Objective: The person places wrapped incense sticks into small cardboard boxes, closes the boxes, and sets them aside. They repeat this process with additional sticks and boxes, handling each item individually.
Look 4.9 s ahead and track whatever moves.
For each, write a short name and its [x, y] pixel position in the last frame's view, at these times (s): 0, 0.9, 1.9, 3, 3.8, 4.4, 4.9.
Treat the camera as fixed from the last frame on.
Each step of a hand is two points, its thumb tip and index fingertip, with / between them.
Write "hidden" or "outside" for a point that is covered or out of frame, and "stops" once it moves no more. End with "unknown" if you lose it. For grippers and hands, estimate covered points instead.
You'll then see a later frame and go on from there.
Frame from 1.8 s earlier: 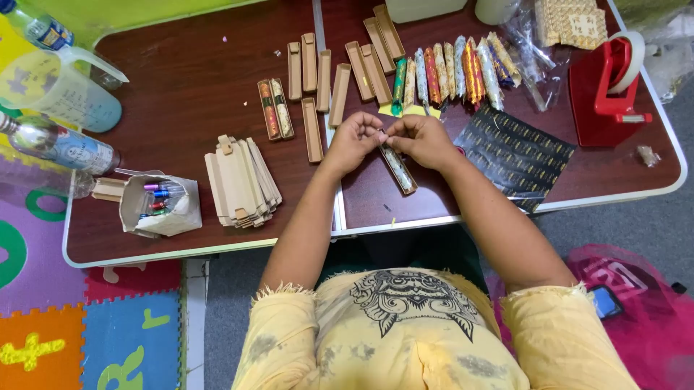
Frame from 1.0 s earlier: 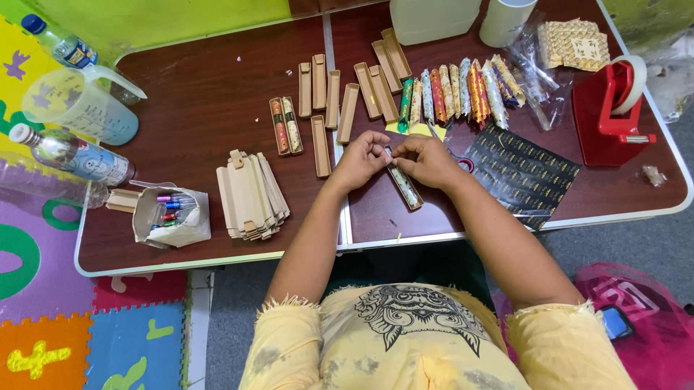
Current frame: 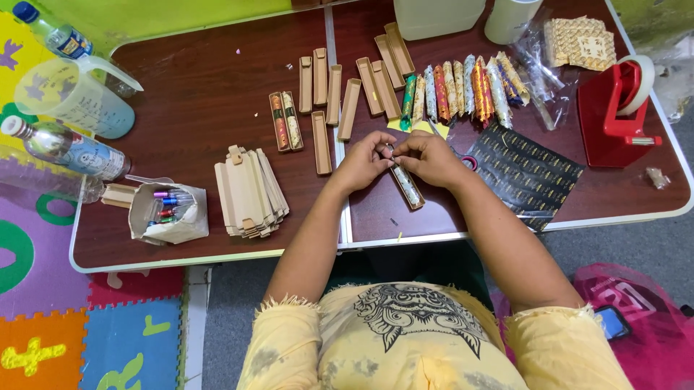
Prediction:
left hand: [390, 165]/[397, 142] [392, 162]/[394, 137] [390, 161]/[392, 138] [397, 165]/[399, 160] [400, 169]/[401, 168] stops
right hand: [398, 159]/[395, 153] [398, 158]/[396, 154] [401, 159]/[399, 156] [410, 145]/[407, 140] [408, 146]/[406, 142] [408, 149]/[404, 145] [409, 151]/[405, 148]

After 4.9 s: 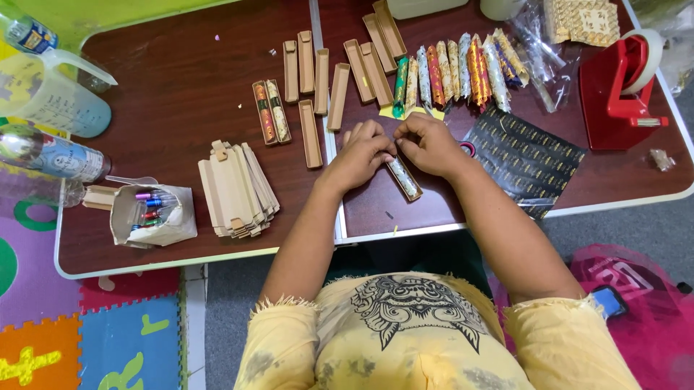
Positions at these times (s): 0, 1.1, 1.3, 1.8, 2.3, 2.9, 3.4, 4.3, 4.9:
left hand: [392, 159]/[391, 157] [374, 157]/[387, 158] [373, 159]/[386, 159] [380, 160]/[383, 153] [383, 160]/[383, 155] [386, 161]/[386, 155] [387, 163]/[388, 156] [376, 167]/[397, 150] [380, 171]/[382, 153]
right hand: [401, 141]/[397, 137] [395, 150]/[394, 139] [395, 151]/[393, 141] [394, 153]/[394, 142] [394, 152]/[393, 141] [395, 153]/[395, 142] [395, 153]/[395, 142] [407, 128]/[407, 123] [400, 141]/[399, 133]

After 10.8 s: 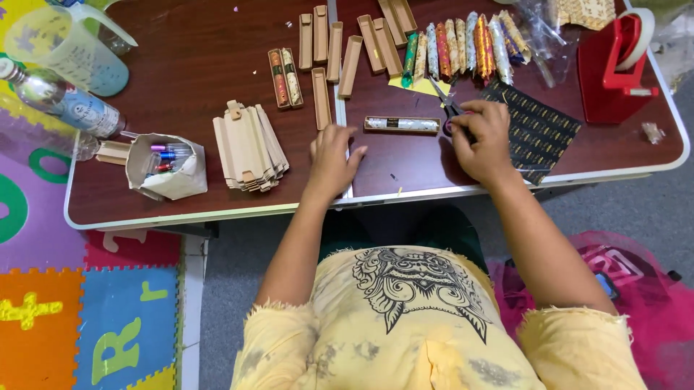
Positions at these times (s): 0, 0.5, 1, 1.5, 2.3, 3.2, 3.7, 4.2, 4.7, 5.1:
clear plastic box lid: hidden hidden hidden hidden hidden [554, 26] [553, 20] [536, 42] [399, 130] [413, 136]
left hand: [365, 151]/[357, 132] [360, 154]/[353, 144] [360, 154]/[353, 145] [359, 154]/[351, 145] [360, 154]/[352, 144] [361, 150]/[353, 141] [362, 150]/[355, 142] [360, 152]/[353, 143] [365, 109]/[371, 101] [378, 129]/[375, 118]
right hand: [454, 124]/[455, 122] [465, 122]/[460, 125] [470, 121]/[465, 121] [465, 119]/[464, 118] [472, 118]/[468, 117] [562, 33]/[572, 20] [552, 40]/[553, 39] [533, 59]/[534, 56] [429, 131]/[428, 129] [441, 143]/[466, 116]

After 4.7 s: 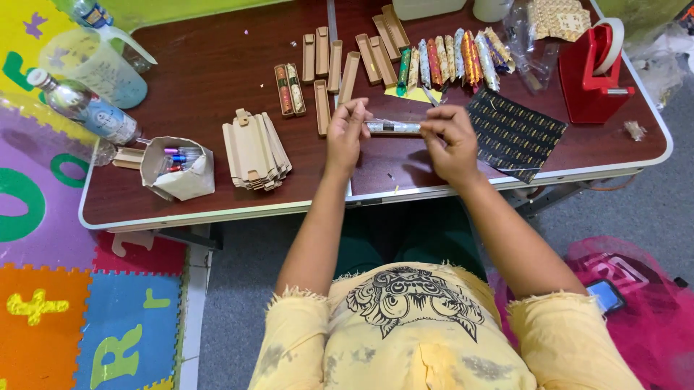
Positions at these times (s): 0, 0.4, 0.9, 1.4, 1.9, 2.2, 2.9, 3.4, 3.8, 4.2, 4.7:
clear plastic box lid: [393, 126] [405, 131] [395, 136] [400, 119] [393, 115] [389, 117] [390, 122] stops
left hand: [360, 106]/[366, 100] [374, 126]/[371, 117] [379, 138]/[375, 120] [376, 125]/[372, 106] [370, 120]/[371, 105] [369, 124]/[370, 110] [369, 127]/[371, 114] [369, 127]/[372, 114] [369, 128]/[371, 114] [369, 128]/[371, 113] [366, 123]/[370, 113]
right hand: [421, 126]/[419, 123] [432, 135]/[454, 109] [426, 138]/[426, 129] [423, 120]/[423, 108] [415, 114]/[414, 106] [413, 121]/[412, 112] stops

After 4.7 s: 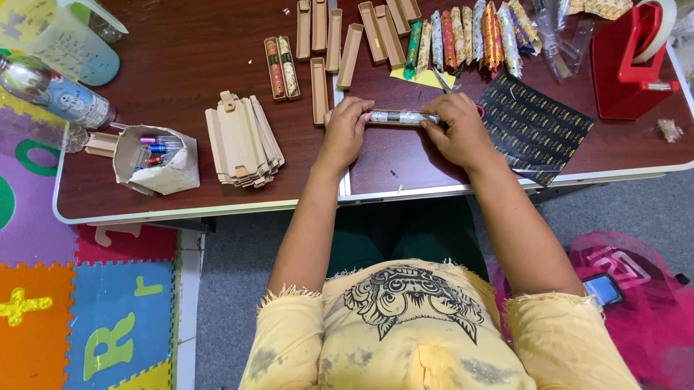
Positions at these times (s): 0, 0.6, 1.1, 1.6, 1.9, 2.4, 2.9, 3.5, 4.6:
left hand: [370, 116]/[375, 104] [374, 121]/[377, 107] [372, 119]/[377, 108] [381, 126]/[384, 113] [380, 125]/[385, 116] [381, 125]/[385, 115] [380, 124]/[384, 114] [381, 125]/[384, 114] [379, 123]/[379, 102]

